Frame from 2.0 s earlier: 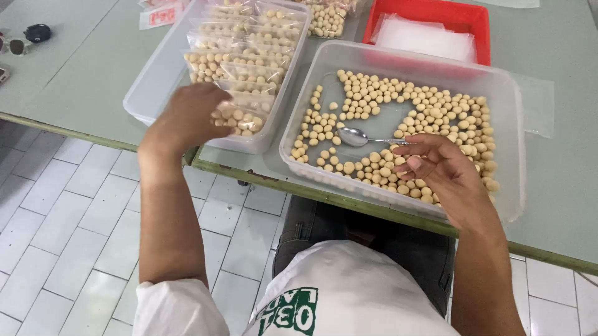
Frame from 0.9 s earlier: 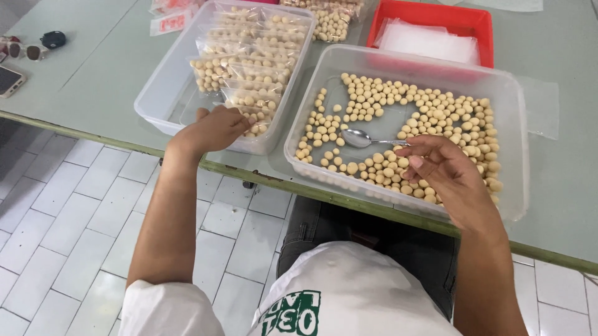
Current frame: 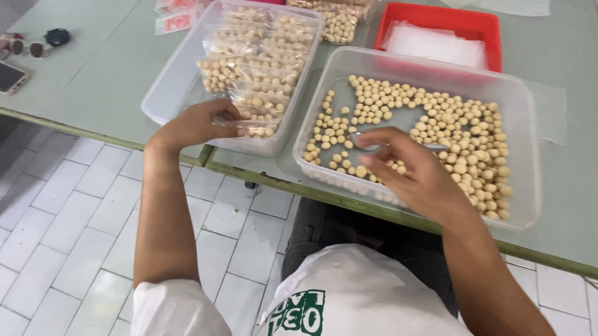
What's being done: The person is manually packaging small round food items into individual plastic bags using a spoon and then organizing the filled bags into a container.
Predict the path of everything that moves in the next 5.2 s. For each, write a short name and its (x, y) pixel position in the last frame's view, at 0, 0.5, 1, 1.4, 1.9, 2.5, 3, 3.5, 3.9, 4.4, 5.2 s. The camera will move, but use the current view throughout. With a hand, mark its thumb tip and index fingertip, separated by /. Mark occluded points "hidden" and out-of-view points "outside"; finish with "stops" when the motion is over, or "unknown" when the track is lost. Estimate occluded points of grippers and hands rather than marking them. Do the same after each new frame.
filled clear bag of round snacks: (254, 129) (243, 128) (242, 128) (247, 129) stops
clear plastic bag: (547, 112) (547, 112) (547, 112) (547, 112) (547, 112) (547, 112) (547, 112) (547, 112) (547, 112) (547, 112) (597, 90)
left hand: (244, 137)/(241, 121) (238, 125)/(242, 129) (235, 120)/(233, 123) (236, 125)/(235, 126) (230, 123)/(212, 102) (280, 120)/(276, 114) (279, 118)/(276, 102) (316, 119)/(304, 106) (324, 115)/(318, 101) (375, 141)/(372, 121) (377, 147)/(379, 125)
right hand: (365, 163)/(358, 136) (248, 136)/(256, 131) (252, 129)/(274, 134) (265, 130)/(281, 134) (273, 108)/(290, 99) (453, 156)/(445, 142) (466, 174)/(460, 160) (462, 171)/(457, 163) (480, 167)/(480, 155) (589, 119)/outside (594, 119)/outside

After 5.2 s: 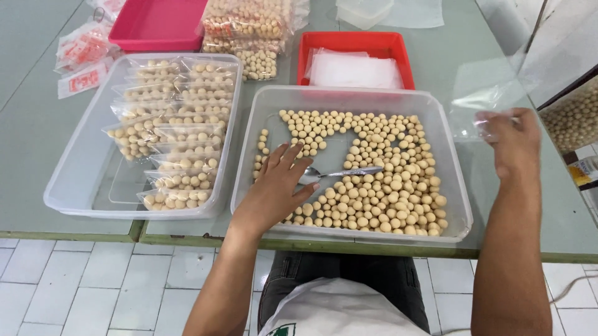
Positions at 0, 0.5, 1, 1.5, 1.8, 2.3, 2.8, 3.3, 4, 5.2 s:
metal spoon: (336, 174) (336, 174) (336, 174) (336, 174) (336, 174) (336, 174) (336, 174) (336, 174) (336, 174) (395, 124)
clear plastic bag: (488, 98) (363, 144) (346, 185) (343, 185) (349, 187) (349, 191) (362, 177) (357, 178) (323, 167) (283, 141)
left hand: (314, 187)/(311, 162) (338, 175)/(343, 152) (341, 175)/(339, 174) (343, 180)/(322, 186) (338, 171)/(321, 175) (333, 173)/(326, 154) (348, 175)/(334, 139) (347, 209)/(370, 156) (326, 204)/(314, 142) (295, 175)/(269, 137)
right hand: (493, 121)/(505, 114) (363, 184)/(369, 176) (359, 186)/(374, 134) (368, 176)/(376, 172) (374, 178)/(385, 161) (362, 187)/(342, 191) (365, 179)/(348, 195) (375, 202)/(361, 205) (423, 235)/(383, 202) (407, 128)/(410, 122)

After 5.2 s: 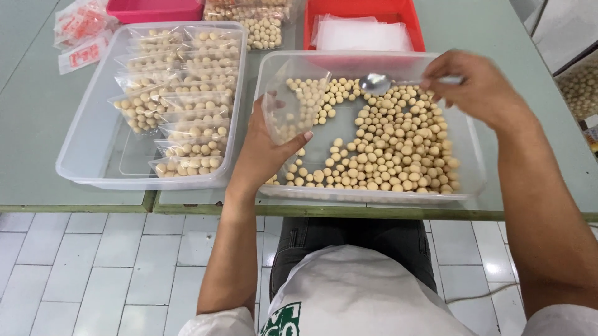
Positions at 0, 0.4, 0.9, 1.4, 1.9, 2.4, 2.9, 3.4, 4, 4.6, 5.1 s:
metal spoon: (409, 82) (430, 78) (415, 133) (381, 164) (404, 127) (400, 120) (414, 76) (395, 108) (382, 127) (398, 68) (381, 117)
clear plastic bag: (295, 103) (299, 106) (302, 106) (305, 109) (307, 111) (309, 115) (310, 125) (304, 111) stops
left hand: (310, 133)/(281, 97) (311, 137)/(284, 99) (313, 138)/(284, 97) (315, 140)/(285, 98) (318, 142)/(282, 94) (319, 146)/(286, 98) (318, 149)/(289, 107) (315, 139)/(275, 98) (317, 141)/(276, 99) (316, 147)/(286, 106) (319, 149)/(284, 106)
right hand: (422, 85)/(424, 80) (462, 66)/(454, 66) (437, 122)/(420, 124) (401, 146)/(387, 154) (444, 115)/(433, 121) (451, 114)/(443, 116) (474, 69)/(463, 69) (429, 101)/(418, 100) (425, 111)/(412, 117) (460, 55)/(435, 58) (413, 98)/(399, 101)

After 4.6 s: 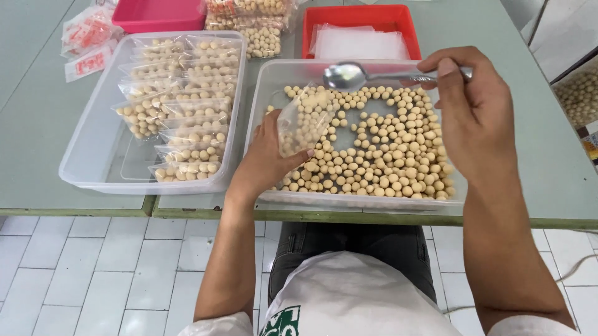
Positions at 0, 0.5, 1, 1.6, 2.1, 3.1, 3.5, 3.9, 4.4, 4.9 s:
metal spoon: (389, 76) (376, 123) (370, 129) (390, 63) (371, 108) (357, 120) (387, 81) (379, 58) (356, 121) (361, 121)
right hand: (448, 63)/(425, 66) (407, 104)/(394, 108) (405, 109)/(391, 115) (450, 36)/(432, 41) (399, 86)/(388, 90) (387, 99)/(377, 104) (442, 66)/(422, 70) (435, 26)/(413, 36) (387, 96)/(377, 102) (398, 95)/(387, 102)

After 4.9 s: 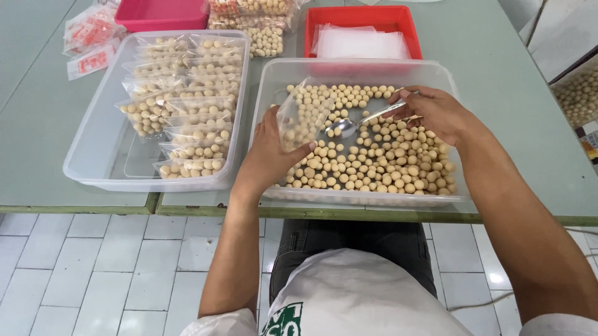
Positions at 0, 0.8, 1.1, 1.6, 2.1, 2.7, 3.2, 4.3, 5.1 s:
metal spoon: (365, 119) (394, 61) (366, 118) (366, 124) (394, 59) (392, 72) (355, 126) (371, 74) (352, 130)
right hand: (402, 94)/(391, 100) (439, 36)/(425, 45) (394, 90)/(385, 101) (396, 95)/(387, 104) (457, 17)/(438, 33) (448, 47)/(435, 56) (382, 103)/(375, 107) (427, 32)/(417, 39) (375, 104)/(368, 110)

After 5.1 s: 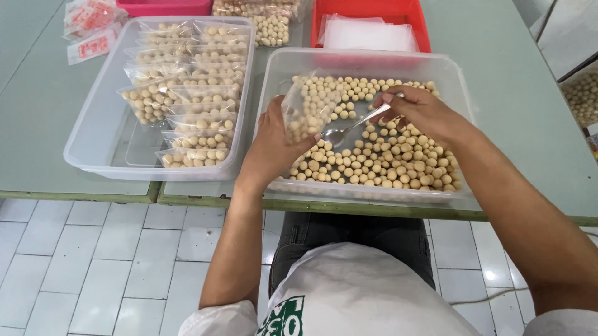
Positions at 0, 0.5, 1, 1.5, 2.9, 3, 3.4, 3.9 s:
metal spoon: (359, 122) (378, 101) (396, 35) (369, 105) (397, 22) (402, 31) (363, 112) (349, 121)
right hand: (383, 96)/(375, 102) (422, 80)/(408, 88) outside (400, 75)/(389, 84) outside outside (395, 83)/(385, 91) (375, 93)/(367, 101)

